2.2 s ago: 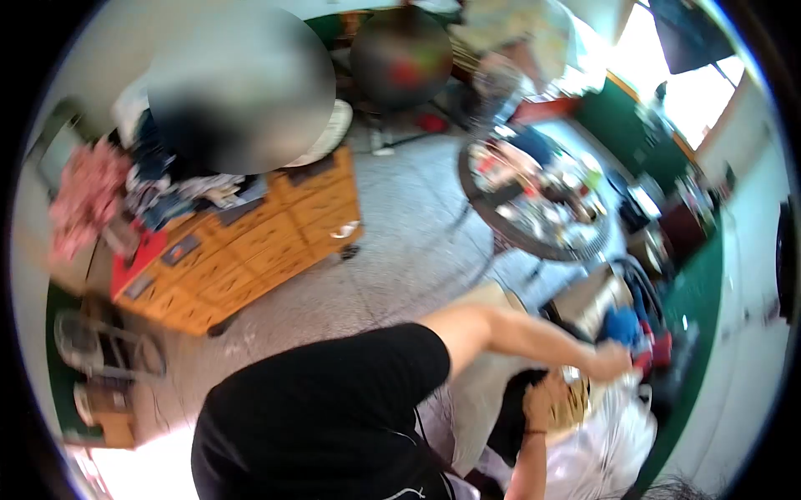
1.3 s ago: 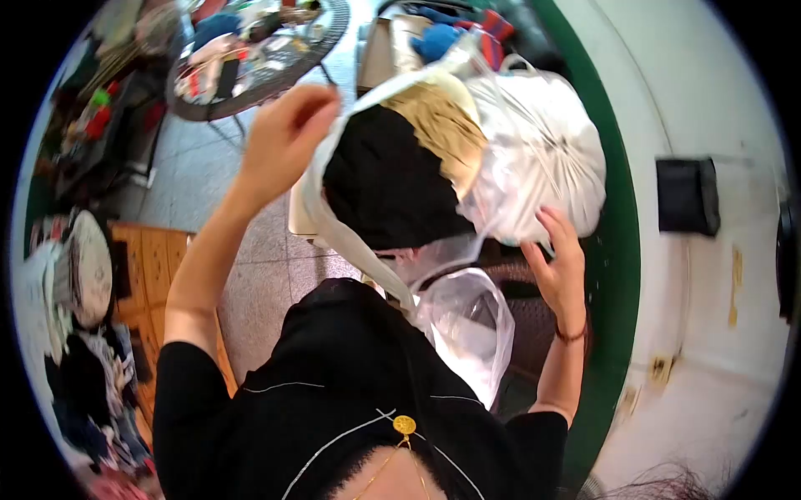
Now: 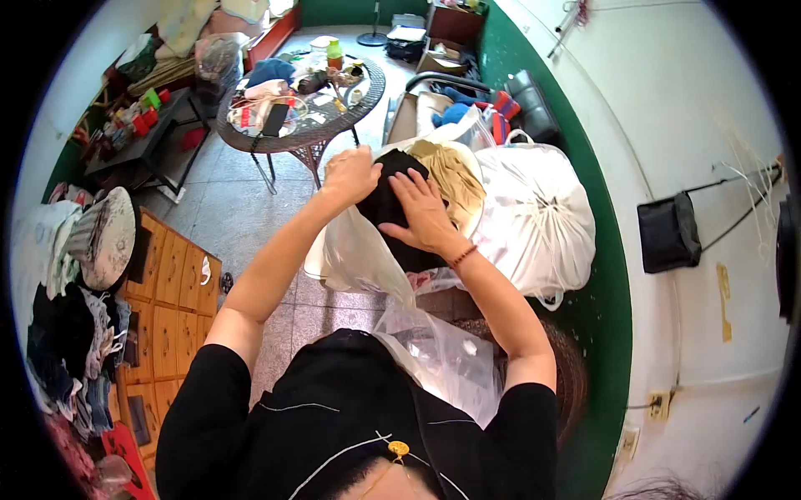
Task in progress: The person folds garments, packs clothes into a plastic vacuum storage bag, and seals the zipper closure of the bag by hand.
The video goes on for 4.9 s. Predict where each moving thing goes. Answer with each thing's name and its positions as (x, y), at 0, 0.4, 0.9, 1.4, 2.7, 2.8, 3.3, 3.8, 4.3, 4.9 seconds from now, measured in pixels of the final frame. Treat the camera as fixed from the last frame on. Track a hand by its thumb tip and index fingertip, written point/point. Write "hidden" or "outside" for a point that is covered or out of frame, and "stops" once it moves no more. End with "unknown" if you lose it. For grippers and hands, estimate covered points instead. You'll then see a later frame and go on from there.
translucent plastic vacuum storage bag: (382, 231) (388, 179) (394, 182) (395, 204) (371, 171) (374, 170) (382, 181) (373, 202) (365, 208) (343, 198)
black garment: (394, 206) (411, 214) (434, 196) (411, 200) (358, 191) (374, 190) (365, 159) (373, 191) (364, 195) (396, 190)
left hand: (378, 167)/(361, 160) (392, 186)/(380, 194) (413, 214)/(407, 215) (393, 236)/(384, 205) (392, 226)/(410, 193) (410, 221)/(427, 190) (395, 199)/(401, 191) (365, 290)/(365, 268) (348, 287)/(342, 282) (343, 294)/(338, 288)
right hand: (387, 225)/(394, 180) (357, 231)/(353, 204) (375, 220)/(375, 202) (478, 249)/(479, 257) (395, 186)/(395, 205) (393, 180)/(395, 199) (417, 180)/(417, 194) (427, 190)/(425, 201) (377, 203)/(370, 167) (339, 208)/(334, 194)

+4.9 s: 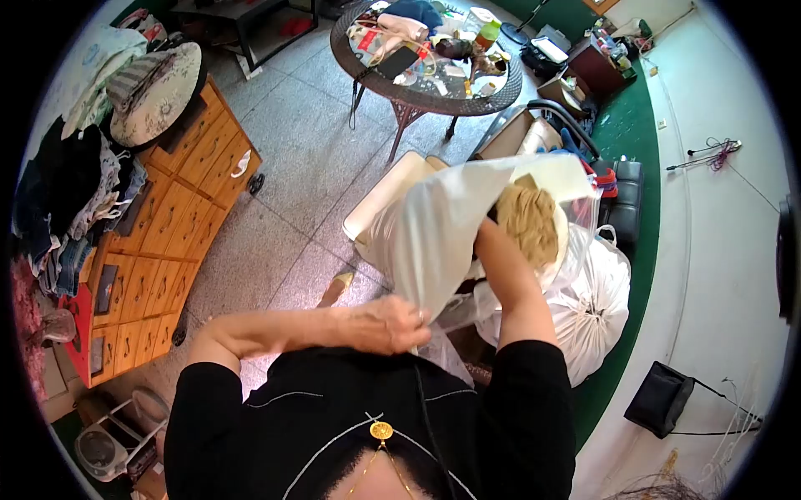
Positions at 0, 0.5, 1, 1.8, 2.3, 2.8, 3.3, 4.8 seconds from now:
translucent plastic vacuum storage bag: (457, 231) (450, 263) (451, 274) (461, 264) (464, 259) stops
black garment: (488, 222) (498, 241) stops
left hand: (409, 339)/(409, 332) (407, 329)/(419, 314) (400, 348)/(405, 341) (406, 333)/(393, 328) (415, 318)/(401, 316) (417, 326)/(397, 321) (405, 337)/(386, 334) (403, 338)/(394, 335)
right hand: (427, 210)/(430, 191) (475, 305)/(480, 296) (433, 338)/(431, 335) (430, 325)/(436, 319) (435, 322)/(439, 313) (437, 318)/(441, 307) (425, 331)/(430, 327) (435, 322)/(440, 316)

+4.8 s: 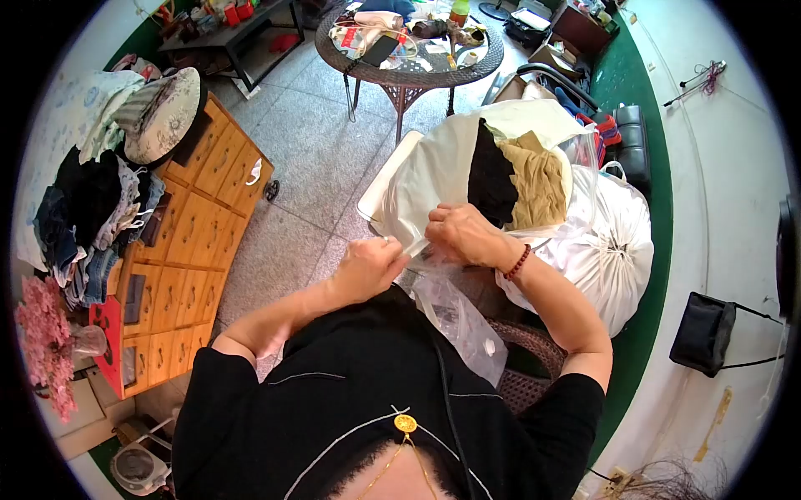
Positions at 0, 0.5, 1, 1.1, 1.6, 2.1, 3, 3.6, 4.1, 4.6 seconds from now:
translucent plastic vacuum storage bag: (457, 179) (467, 176) (471, 170) (474, 171) stops
left hand: (405, 264)/(396, 262) (420, 251)/(409, 251) (431, 244)/(418, 242) (434, 243)/(421, 243) (437, 230)/(424, 225) (440, 232)/(426, 231) (419, 255)/(398, 253) (428, 262)/(412, 261) (452, 233)/(433, 229) (442, 231)/(430, 229)
right hand: (438, 248)/(442, 242) (452, 238)/(451, 236) (462, 232)/(463, 230) (465, 232)/(468, 230) (462, 230)/(463, 225) (459, 231)/(461, 228) (476, 228)/(475, 221) (469, 225)/(469, 223) (472, 224)/(473, 217) (461, 232)/(463, 228)

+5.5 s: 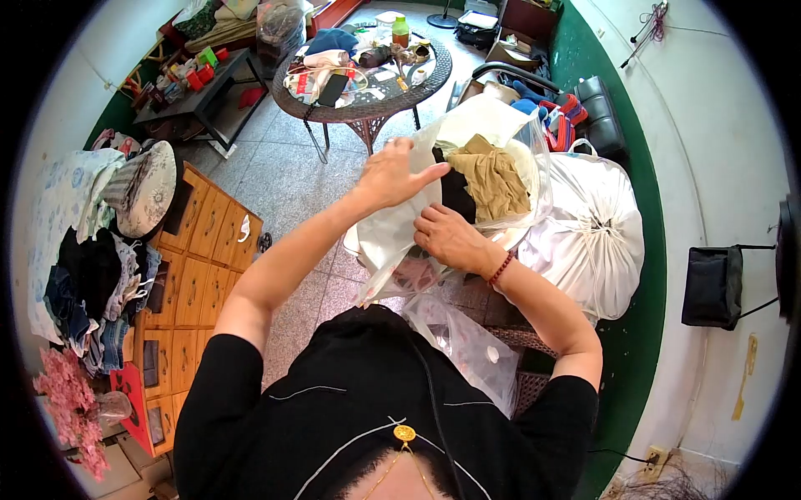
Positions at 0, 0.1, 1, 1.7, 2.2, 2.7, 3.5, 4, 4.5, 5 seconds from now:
translucent plastic vacuum storage bag: (425, 200) (426, 198) (437, 212) (413, 197) (411, 193) (416, 194) (410, 189) (417, 134) (419, 127) (422, 142)
left hand: (445, 170)/(408, 146) (446, 163)/(411, 136) (463, 176)/(470, 172) (447, 187)/(453, 181) (424, 210)/(444, 219) (426, 231)/(435, 225) (428, 230)/(435, 225) (435, 134)/(439, 130) (435, 138)/(443, 134) (447, 161)/(454, 159)
right hand: (428, 246)/(428, 243) (434, 244)/(432, 243) (440, 193)/(445, 175) (405, 251)/(430, 262) (406, 270)/(413, 271) (385, 273)/(397, 266) (393, 282)/(395, 286) (423, 166)/(420, 180) (438, 182)/(435, 195) (440, 196)/(451, 199)

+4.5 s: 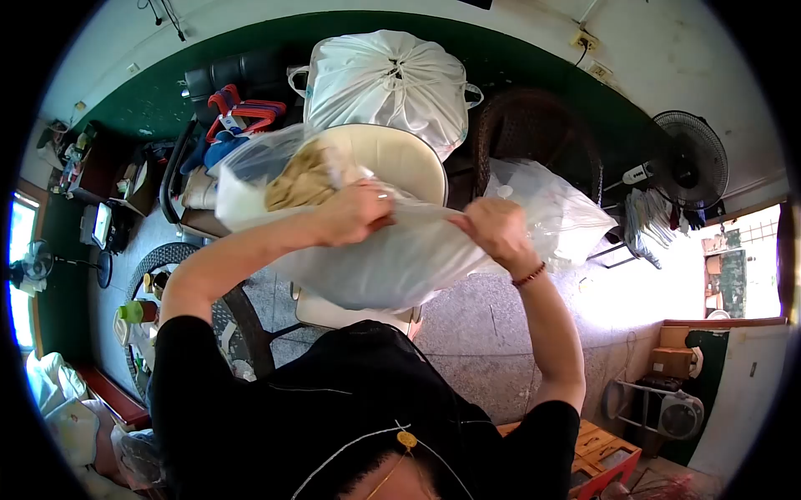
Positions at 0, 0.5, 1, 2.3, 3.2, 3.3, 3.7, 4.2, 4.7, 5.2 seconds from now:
translucent plastic vacuum storage bag: (369, 250) (382, 246) (383, 237) (389, 240) (395, 243) (397, 243) (384, 237) (349, 232) (353, 226) (355, 236)
tan garment: (303, 180) (303, 180) (303, 180) (303, 180) (303, 180) (303, 180) (303, 180) (335, 172) (331, 173) (332, 180)
left hand: (390, 227)/(381, 218) (415, 212)/(413, 204) (435, 211)/(439, 205) (457, 217)/(448, 210) (470, 223)/(465, 213) (474, 224)/(469, 214) (448, 202)/(460, 187) (357, 178)/(365, 168) (360, 180)/(367, 171) (311, 216)/(308, 210)
right hand: (453, 219)/(475, 220) (463, 217)/(467, 205) (471, 222)/(473, 219) (479, 218)/(486, 215) (534, 242)/(533, 239) (534, 240)/(533, 238) (540, 245)/(543, 231) (402, 181)/(416, 164) (407, 219)/(420, 208) (417, 225)/(434, 229)

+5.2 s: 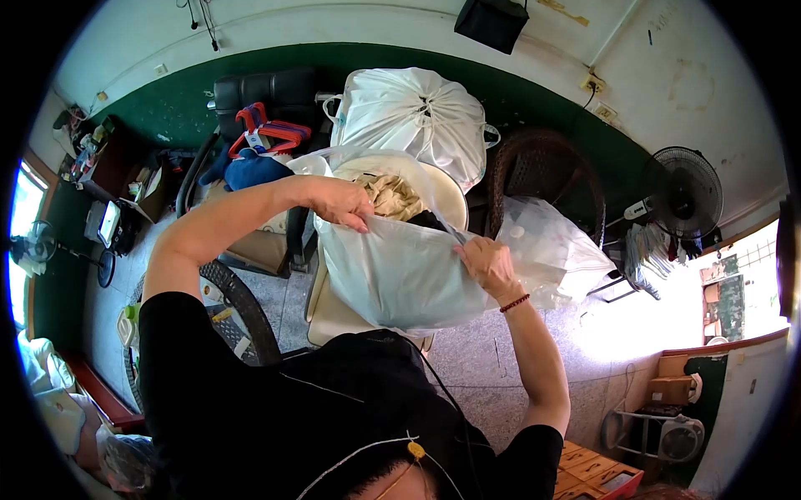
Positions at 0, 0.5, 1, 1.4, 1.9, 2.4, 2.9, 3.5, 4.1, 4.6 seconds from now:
translucent plastic vacuum storage bag: (400, 256) (410, 261) (404, 271) (395, 265) (407, 276) (416, 272) (414, 267) stops
tan garment: (389, 196) (389, 196) (374, 222) (375, 207) (380, 196) stops
left hand: (361, 235)/(356, 229) (408, 187)/(401, 175) (338, 235)/(344, 232) (345, 217)/(345, 213) (409, 273)/(407, 261) (419, 242)/(418, 236) (414, 240)/(409, 233) (438, 246)/(438, 239) (442, 243)/(440, 235) (446, 242)/(445, 236)
right hand: (455, 250)/(471, 254) (465, 265)/(479, 269) (456, 271)/(469, 275) (449, 264)/(463, 268) (459, 277)/(460, 273) (457, 271)/(472, 273) (463, 259)/(466, 259) (460, 255)/(466, 256) (454, 246)/(458, 244) (477, 252)/(480, 252)

